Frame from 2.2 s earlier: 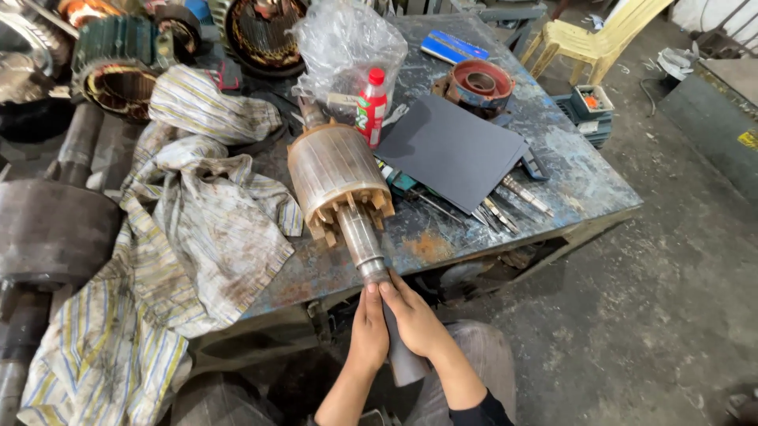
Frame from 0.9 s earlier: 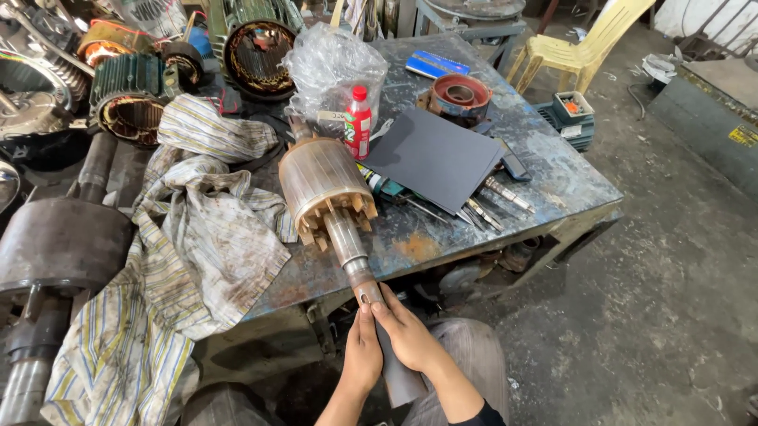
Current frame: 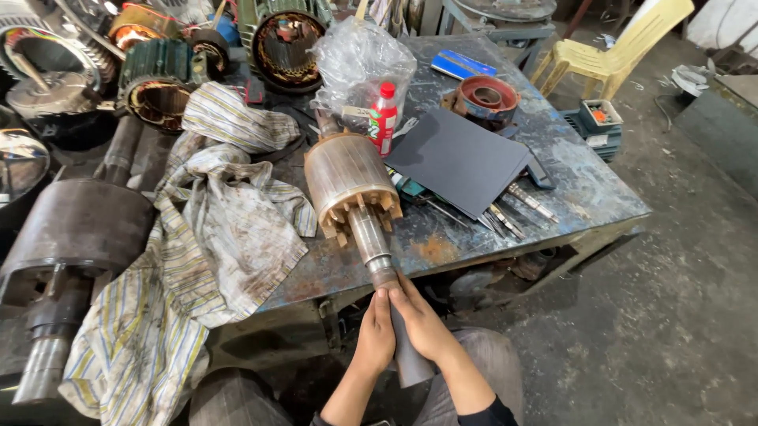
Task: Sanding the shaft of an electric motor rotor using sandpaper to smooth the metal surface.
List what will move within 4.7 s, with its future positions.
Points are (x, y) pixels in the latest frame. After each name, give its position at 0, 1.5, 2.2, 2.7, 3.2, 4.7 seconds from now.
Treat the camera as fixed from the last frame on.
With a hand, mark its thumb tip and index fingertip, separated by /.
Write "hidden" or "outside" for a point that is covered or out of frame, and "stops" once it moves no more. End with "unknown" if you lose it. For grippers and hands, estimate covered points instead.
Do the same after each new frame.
folded gray sandpaper piece: (409, 353) (413, 388) (418, 393) (419, 378) (410, 346) outside
left hand: (384, 291)/(400, 278) (387, 314)/(405, 304) (391, 317)/(413, 303) (388, 312)/(412, 305) (388, 277)/(409, 284) (437, 379)/(447, 345)
right hand: (390, 286)/(391, 268) (396, 310)/(399, 295) (400, 316)/(404, 294) (396, 302)/(401, 282) (384, 279)/(396, 266) (491, 372)/(472, 353)

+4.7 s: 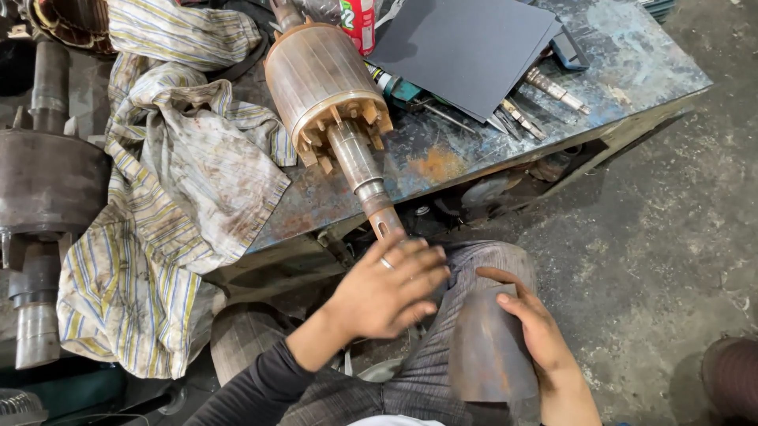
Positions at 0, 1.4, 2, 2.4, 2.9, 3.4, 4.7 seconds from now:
folded gray sandpaper piece: (489, 346) (424, 305) (422, 288) (419, 286) (406, 311) (412, 292) (409, 302)
left hand: (436, 310)/(448, 272) (373, 284)/(403, 276) (405, 298)/(396, 290) (402, 290)/(398, 290) (393, 315)/(389, 305) (404, 293)/(396, 296) (409, 303)/(393, 305)
right hand: (498, 293)/(478, 274) (437, 296)/(432, 284) (421, 295)/(437, 267) (418, 284)/(439, 273) (410, 310)/(422, 298) (414, 288)/(434, 282) (409, 304)/(421, 297)

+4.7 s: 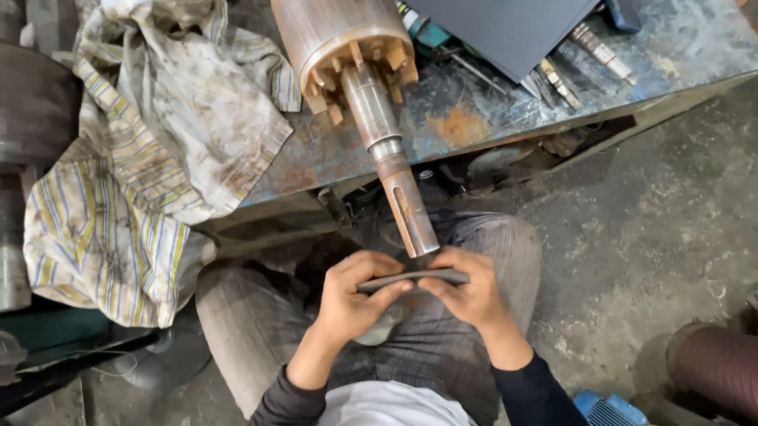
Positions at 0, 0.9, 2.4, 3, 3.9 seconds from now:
folded gray sandpaper piece: (413, 279) (413, 281) (413, 272) (436, 266) (424, 272)
left hand: (415, 280)/(397, 281) (410, 280)/(394, 284) (402, 261)/(386, 276) (428, 264)/(403, 277) (415, 271)/(388, 278)
right hand: (413, 281)/(426, 274) (414, 272)/(428, 277) (409, 268)/(442, 269) (441, 257)/(459, 263) (432, 272)/(459, 279)

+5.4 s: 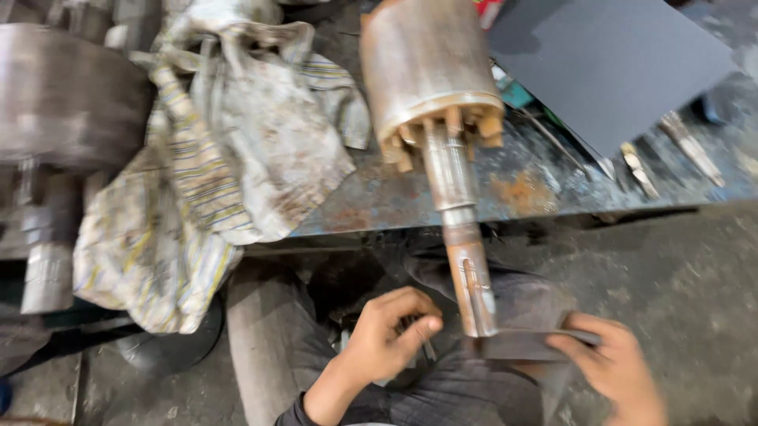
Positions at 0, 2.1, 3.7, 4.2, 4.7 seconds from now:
folded gray sandpaper piece: (531, 348) (486, 288) (489, 290) (498, 274) (463, 310)
left hand: (439, 319)/(438, 321) (401, 289)/(401, 285) (398, 287)/(399, 283) (405, 282)/(406, 284) (390, 300)/(392, 297)
right hand: (552, 336)/(563, 343) (462, 293)/(487, 261) (475, 320)/(474, 275) (483, 290)/(475, 246) (437, 294)/(435, 259)

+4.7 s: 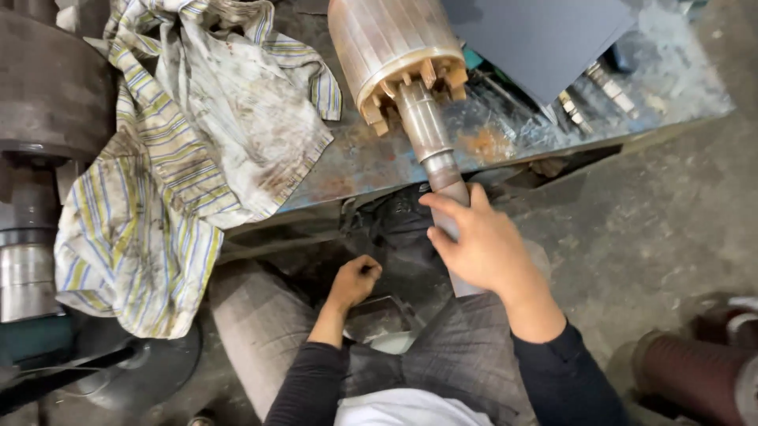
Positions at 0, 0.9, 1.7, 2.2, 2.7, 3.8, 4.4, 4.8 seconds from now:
folded gray sandpaper piece: (457, 243) (457, 246) (457, 242) (484, 312) (535, 314) (456, 106) (472, 114) (473, 119)
left hand: (380, 270)/(381, 268) (379, 269)/(381, 268) (383, 268)/(384, 267) (455, 268)/(467, 261) (494, 229)/(433, 178) (431, 32)/(432, 6) stops
right hand: (432, 235)/(422, 205) (433, 220)/(423, 207) (429, 221)/(420, 212) (461, 287)/(446, 235) (521, 302)/(535, 249) (460, 76)/(491, 46) (457, 88)/(458, 58) (438, 73)/(460, 48)

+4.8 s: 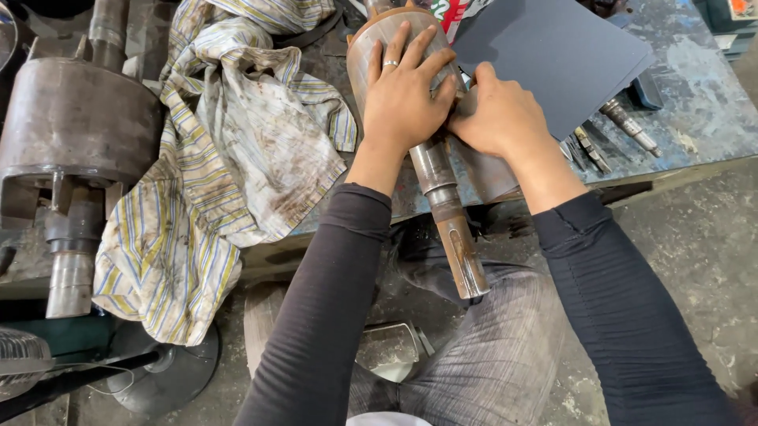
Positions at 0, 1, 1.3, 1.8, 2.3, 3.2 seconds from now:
folded gray sandpaper piece: (486, 160) (488, 161) (497, 149) (508, 136) (506, 135) (473, 313)
left hand: (451, 76)/(454, 55) (451, 76)/(453, 55) (452, 78)/(455, 55) (451, 76)/(452, 54) (452, 76)/(453, 56) (445, 116)/(448, 52)
right hand: (453, 114)/(477, 94) (463, 109)/(475, 110) (453, 120)/(496, 110) (460, 110)/(464, 102) (455, 113)/(479, 119) (476, 267)/(461, 272)

